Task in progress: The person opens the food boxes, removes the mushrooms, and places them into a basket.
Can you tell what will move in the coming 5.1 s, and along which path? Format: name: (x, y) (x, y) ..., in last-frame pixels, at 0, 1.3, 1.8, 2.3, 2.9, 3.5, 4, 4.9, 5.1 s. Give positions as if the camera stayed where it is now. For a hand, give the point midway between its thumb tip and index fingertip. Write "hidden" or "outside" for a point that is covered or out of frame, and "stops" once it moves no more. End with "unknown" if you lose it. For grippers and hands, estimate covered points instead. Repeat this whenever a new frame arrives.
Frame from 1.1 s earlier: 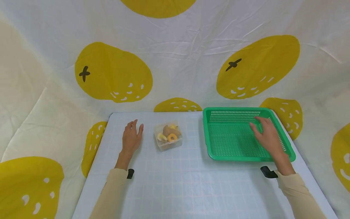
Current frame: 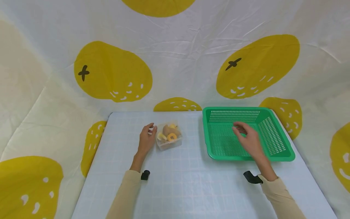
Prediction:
left hand: (154, 126) (156, 132) (156, 131) (156, 131) (156, 131) (160, 139) (162, 142) stops
right hand: (235, 127) (197, 136) (183, 146) (173, 153) (171, 150) (172, 146) (171, 146) (173, 138) (178, 133)

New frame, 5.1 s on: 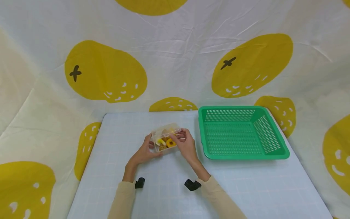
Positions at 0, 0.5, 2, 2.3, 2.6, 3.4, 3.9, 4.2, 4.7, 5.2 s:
large brown mushroom: (169, 134) (169, 134) (169, 134) (169, 134) (169, 134) (169, 134) (167, 136) (167, 136) (169, 134) (176, 130)
left hand: (157, 143) (155, 138) (152, 134) stops
right hand: (173, 133) (173, 128) (171, 117) (173, 119) (174, 122) (169, 131) (168, 137) (168, 137) (169, 135) (175, 130)

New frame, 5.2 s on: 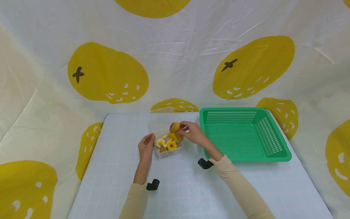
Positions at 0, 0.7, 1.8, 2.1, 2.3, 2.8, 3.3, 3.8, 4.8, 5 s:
large brown mushroom: (177, 131) (195, 127) (214, 126) (212, 130) (212, 132) (211, 134) stops
right hand: (176, 131) (196, 126) (215, 126) (214, 130) (214, 132) (217, 134) (210, 126) (200, 121) (174, 132) (170, 138)

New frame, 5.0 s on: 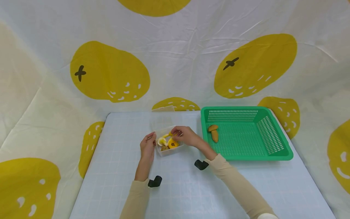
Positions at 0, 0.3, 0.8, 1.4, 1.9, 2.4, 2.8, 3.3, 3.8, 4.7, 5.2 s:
orange-yellow chanterelle mushroom: (173, 144) (172, 144) (173, 142) (181, 136) (196, 129) (210, 124) (218, 125) (224, 130) (222, 134) hidden hidden
right hand: (171, 137) (169, 143) (172, 140) (183, 134) (199, 129) (215, 126) (223, 127) (228, 132) (226, 137) (213, 126) (198, 123)

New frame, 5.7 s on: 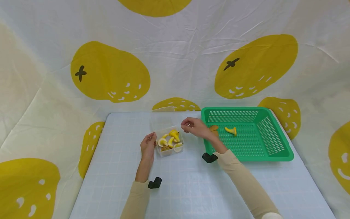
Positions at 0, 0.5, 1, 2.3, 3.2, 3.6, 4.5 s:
pale yellow mushroom with cream cap: (163, 142) (163, 142) (163, 142) (175, 130) (199, 122) (212, 119) (221, 125)
right hand: (181, 127) (169, 135) (163, 142) (178, 134) (202, 126) (215, 123) (225, 127)

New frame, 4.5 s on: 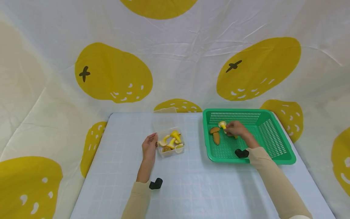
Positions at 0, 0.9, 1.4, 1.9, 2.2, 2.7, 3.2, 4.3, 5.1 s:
small tan mushroom: (167, 149) (167, 149) (167, 149) (167, 149) (167, 149) (167, 149) (166, 149) (165, 146) (179, 139)
right hand: (226, 129) (220, 126) (209, 123) (194, 125) (183, 129) (169, 139) (162, 150) (168, 142) (184, 140)

